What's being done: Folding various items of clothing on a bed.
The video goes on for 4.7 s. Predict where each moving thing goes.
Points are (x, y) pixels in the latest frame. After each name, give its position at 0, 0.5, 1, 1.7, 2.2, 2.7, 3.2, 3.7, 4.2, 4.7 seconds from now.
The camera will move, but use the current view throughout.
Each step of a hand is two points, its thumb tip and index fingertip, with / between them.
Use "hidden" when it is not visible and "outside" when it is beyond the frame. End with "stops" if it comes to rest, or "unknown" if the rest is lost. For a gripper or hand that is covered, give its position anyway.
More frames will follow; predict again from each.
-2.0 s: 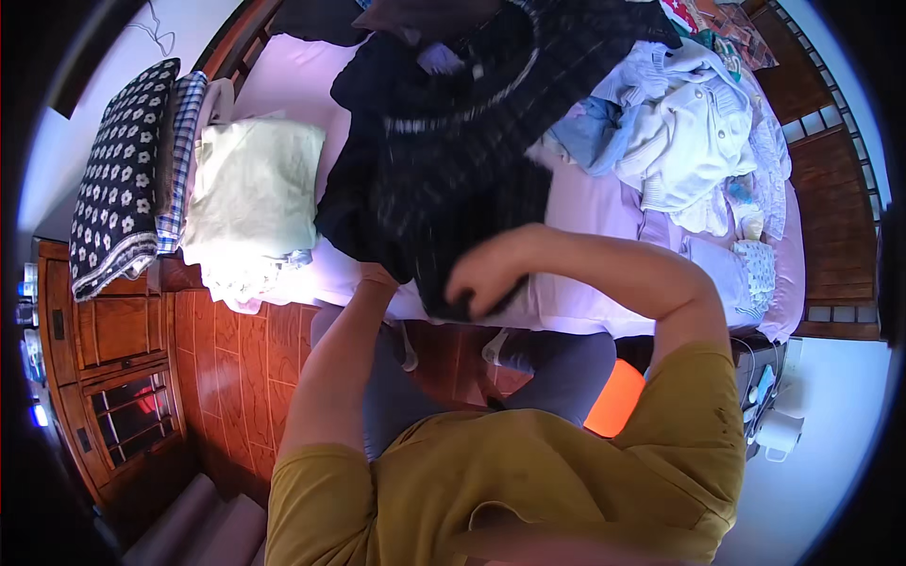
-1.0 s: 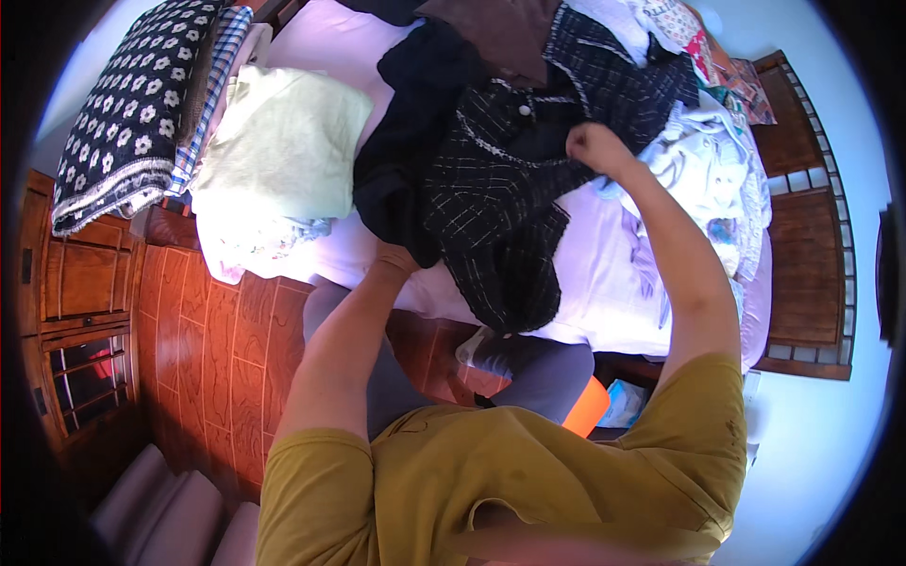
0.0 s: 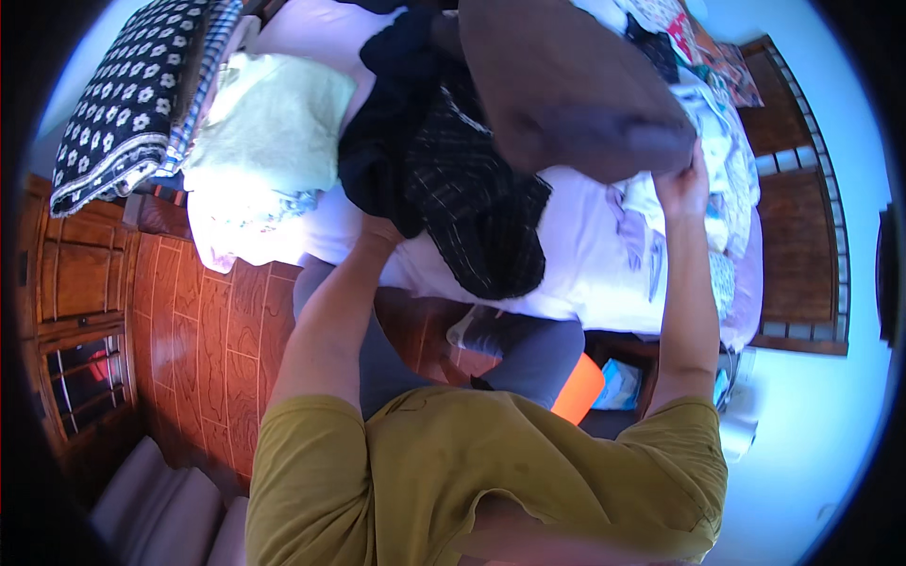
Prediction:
black plaid tweed jacket: (467, 184) (467, 184) (513, 164) (538, 162) stops
brown shorts: (573, 92) (551, 268) (569, 287) (556, 280) (572, 309) (500, 339) (537, 299) (561, 319) (598, 345) (601, 363)
dark navy skirt: (382, 120) (424, 165) (512, 241) stops
left hand: (414, 207)/(393, 168) (409, 218)/(402, 190) (485, 140)/(479, 128) (503, 233)/(502, 221) (507, 265)/(496, 239) (450, 235)/(461, 204) (548, 320)/(539, 272) (544, 411)/(576, 378) (460, 330)/(462, 308) (509, 353)/(504, 286)
right hand: (695, 139)/(669, 119) (626, 298)/(621, 290) (525, 326)/(556, 295) (503, 293)/(538, 266) (662, 346)/(642, 322) (687, 321)/(660, 303) (620, 316)/(604, 287) (635, 327)/(624, 303) (700, 331)/(684, 301) (693, 346)/(676, 319)

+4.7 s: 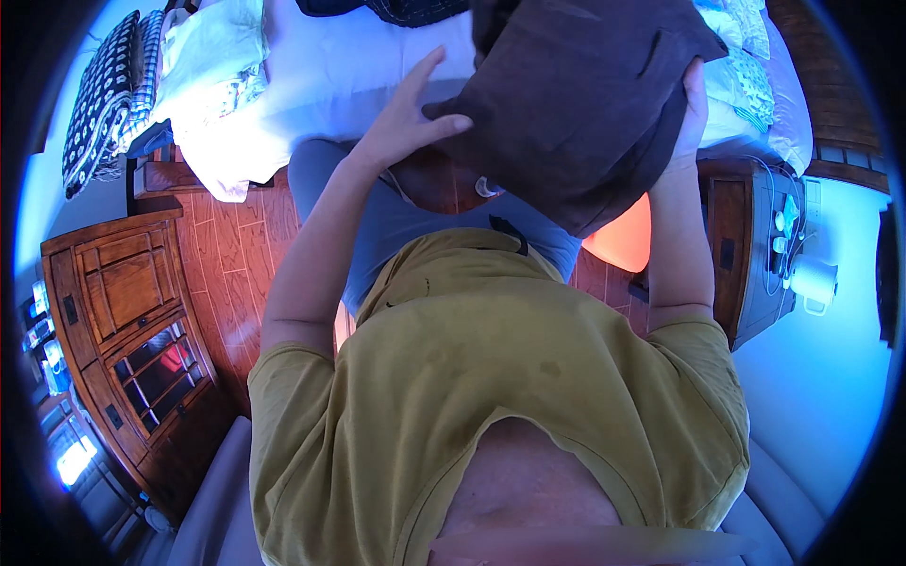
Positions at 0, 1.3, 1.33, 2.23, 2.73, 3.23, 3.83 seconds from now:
brown shorts: (583, 102) (549, 57) (555, 47) (534, 29) (533, 37) (515, 65) outside
left hand: (466, 119)/(443, 62) (475, 78)/(489, 66) (479, 74)/(488, 62) (476, 33)/(450, 28) (496, 47)/(486, 46) (485, 78)/(485, 76) outside
right hand: (700, 64)/(656, 32) (613, 123)/(603, 98) (618, 105)/(610, 83) (521, 48)/(531, 22) (529, 67)/(532, 37) (498, 109)/(490, 83) (476, 52)/(467, 35)

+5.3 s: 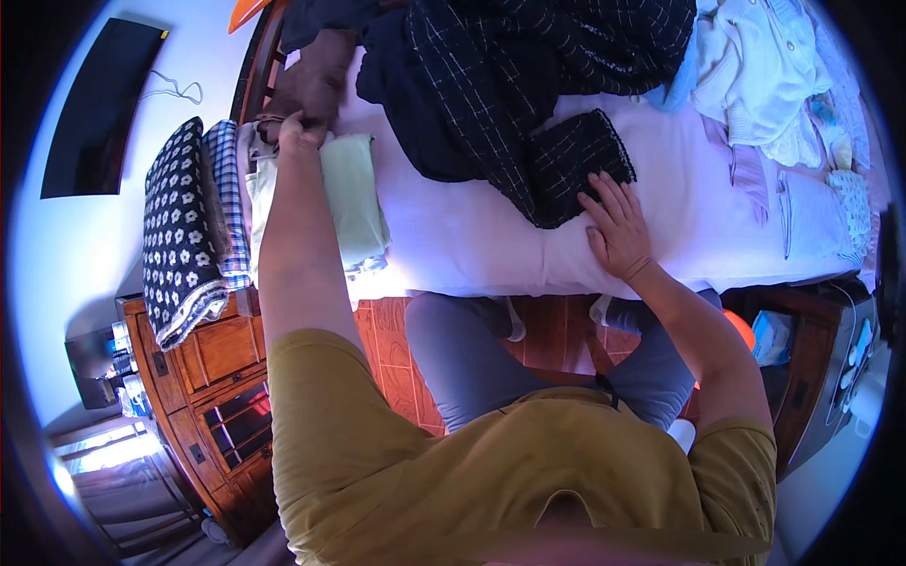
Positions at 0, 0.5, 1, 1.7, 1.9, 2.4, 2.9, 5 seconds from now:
black plaid tweed jacket: (531, 85) (531, 85) (531, 85) (636, 172) (637, 179) (646, 211) (730, 168) hidden
brown shorts: (314, 82) (335, 76) stops
dark navy skirt: (403, 106) (403, 106) (403, 106) (403, 106) (491, 131) (471, 296) (515, 360) (605, 430)
left hand: (302, 107)/(309, 102) (324, 96)/(310, 100) (419, 25)/(410, 17) (507, 152)/(502, 127) (468, 169)/(456, 142) (466, 281)/(469, 251) (532, 368)/(546, 353) (460, 491)/(231, 239)

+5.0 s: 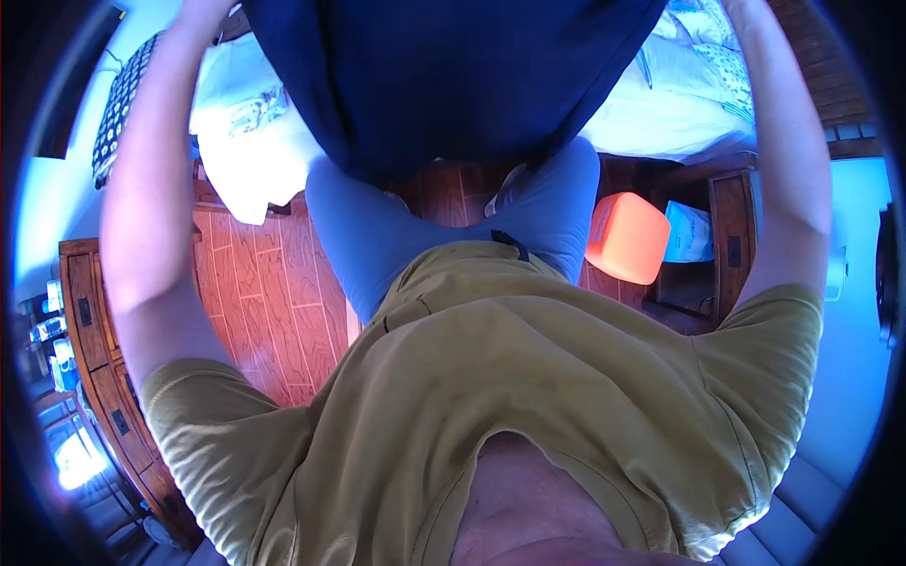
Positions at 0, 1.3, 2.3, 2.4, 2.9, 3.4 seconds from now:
dark navy skirt: (453, 78) (489, 90) (501, 95) (509, 96) (539, 101) (485, 128)
left hand: outside (470, 10)/(480, 2) (444, 33)/(449, 15) (445, 38)/(454, 23) (526, 92)/(529, 56) (511, 97)/(498, 103)
right hand: outside (565, 29)/(556, 14) (618, 78)/(598, 66) (621, 83)/(618, 83) (598, 87)/(599, 60) (637, 82)/(613, 80)

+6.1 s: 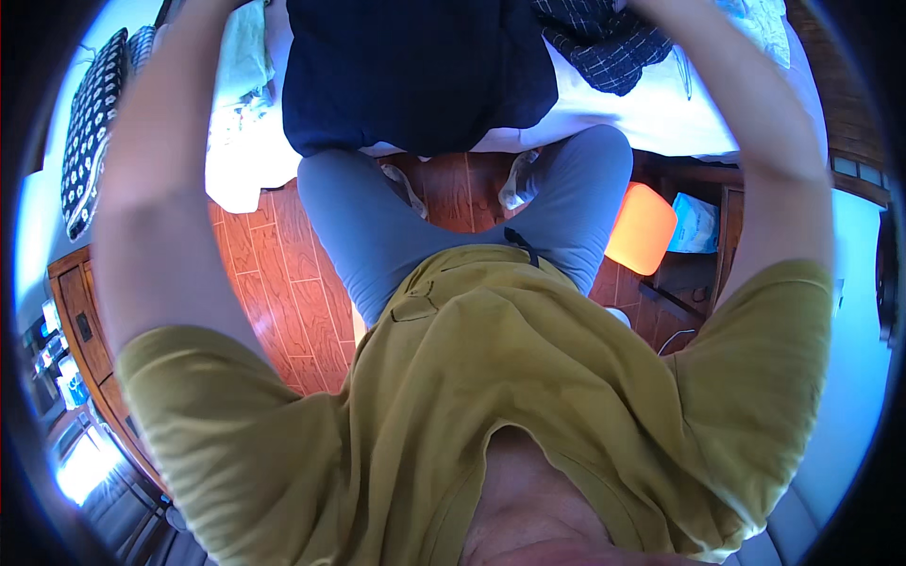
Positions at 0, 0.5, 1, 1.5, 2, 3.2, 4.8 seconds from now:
dark navy skirt: (418, 74) (420, 82) (410, 90) (432, 59) (382, 67) (339, 60) (456, 103)
left hand: outside (457, 181)/(463, 180) (381, 98)/(362, 76) (304, 32)/(324, 35) (243, 46)/(279, 31) (131, 87)/(160, 58) (334, 87)/(318, 69)
right hand: outside (477, 136)/(472, 141) (515, 35)/(486, 51) (529, 14)/outside (468, 53)/(470, 26) outside (552, 223)/(544, 220)

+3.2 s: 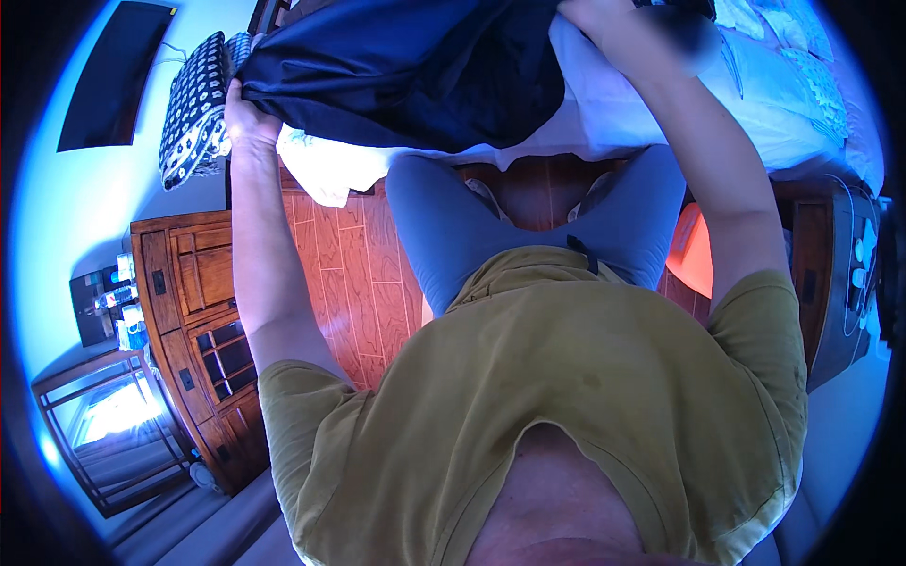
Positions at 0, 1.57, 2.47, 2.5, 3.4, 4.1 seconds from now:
dark navy skirt: (418, 74) (527, 117) (490, 88) (488, 88) (532, 86) (498, 83)
left hand: (238, 77)/(262, 59) (415, 97)/(401, 81) (378, 76)/(376, 70) (370, 75)/(368, 70) (426, 38)/(417, 22) outside
right hand: outside (620, 233)/(614, 231) (531, 19)/outside (532, 2)/outside unknown

